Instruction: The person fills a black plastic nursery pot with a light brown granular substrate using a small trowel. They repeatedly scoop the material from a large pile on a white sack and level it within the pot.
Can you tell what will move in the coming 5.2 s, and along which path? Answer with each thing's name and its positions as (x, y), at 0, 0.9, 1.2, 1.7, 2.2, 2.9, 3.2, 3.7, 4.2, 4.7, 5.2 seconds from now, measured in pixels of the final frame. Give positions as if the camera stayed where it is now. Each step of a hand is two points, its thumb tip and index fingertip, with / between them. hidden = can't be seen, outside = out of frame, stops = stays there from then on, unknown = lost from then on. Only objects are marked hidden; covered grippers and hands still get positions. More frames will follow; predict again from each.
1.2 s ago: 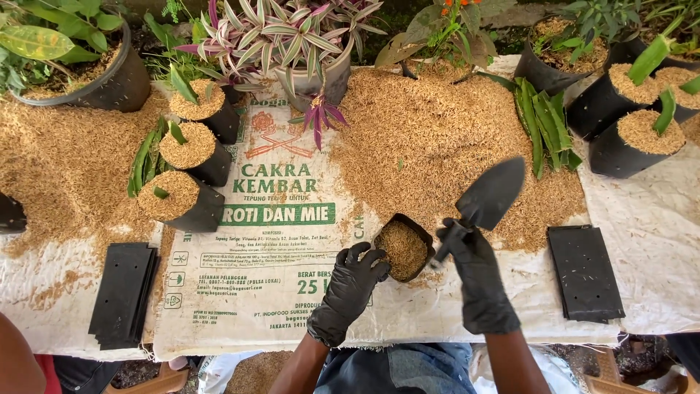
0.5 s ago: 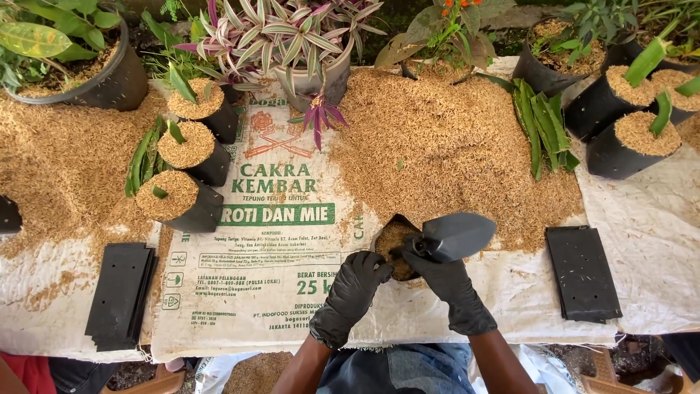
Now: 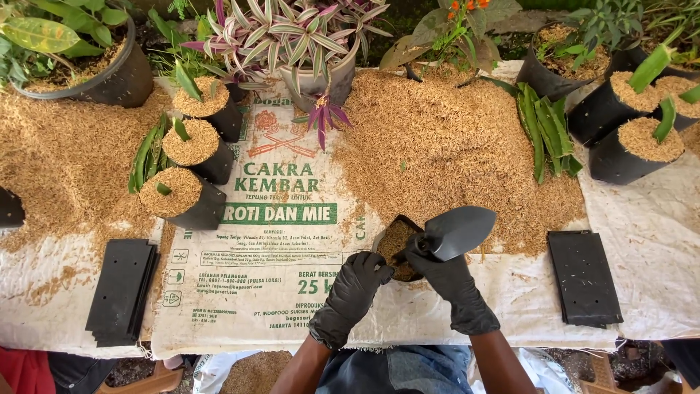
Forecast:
small black garden trowel: (448, 235) (443, 236) (444, 241) (440, 241) (474, 232) (481, 260) (458, 244) (451, 225) (461, 251) (459, 261) (446, 264)
left hand: (377, 271)/(389, 268) (380, 269)/(390, 268) (393, 270)/(379, 258) (394, 268)/(379, 259) (376, 270)/(388, 266) (391, 265)/(378, 248) (392, 264)/(380, 245) (392, 261)/(377, 241) stops
right hand: (405, 254)/(413, 243) (410, 257)/(424, 252) (404, 253)/(409, 233) (404, 247)/(411, 237) (459, 229)/(453, 225) (491, 276)/(489, 267) (465, 259)/(464, 250) (461, 247)/(468, 227) (487, 277)/(482, 249) (489, 290)/(484, 260) (478, 286)/(467, 276)

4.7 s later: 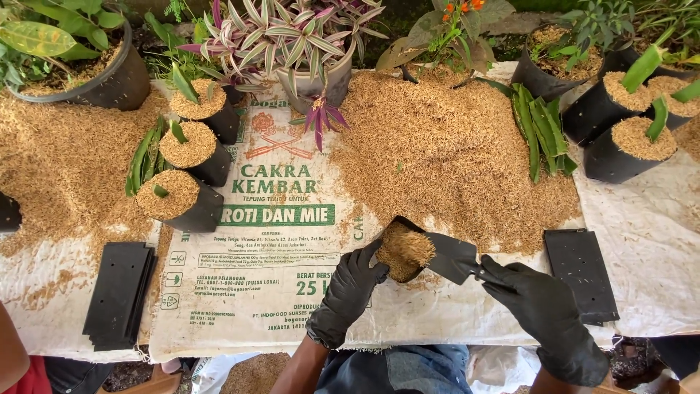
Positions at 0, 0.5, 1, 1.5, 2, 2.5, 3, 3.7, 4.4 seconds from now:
small black garden trowel: (457, 260) (444, 264) (480, 219) (455, 236) (456, 234) (448, 236) (444, 239) (458, 236) (486, 241)
left hand: (387, 261)/(376, 240) (387, 261)/(375, 239) (392, 263)/(376, 239) (389, 265)/(376, 241) (393, 265)/(375, 239) (387, 264)/(379, 245) (385, 265)/(379, 246) (384, 272)/(381, 250) (367, 267)/(360, 267)
right hand: (487, 289)/(481, 259) (476, 285)/(465, 275) (444, 241)/(445, 227) (428, 245)/(432, 236) (431, 243)/(436, 230) (424, 245)/(429, 231) (420, 249)/(428, 236) (427, 240)/(433, 229) (496, 237)/(477, 229)

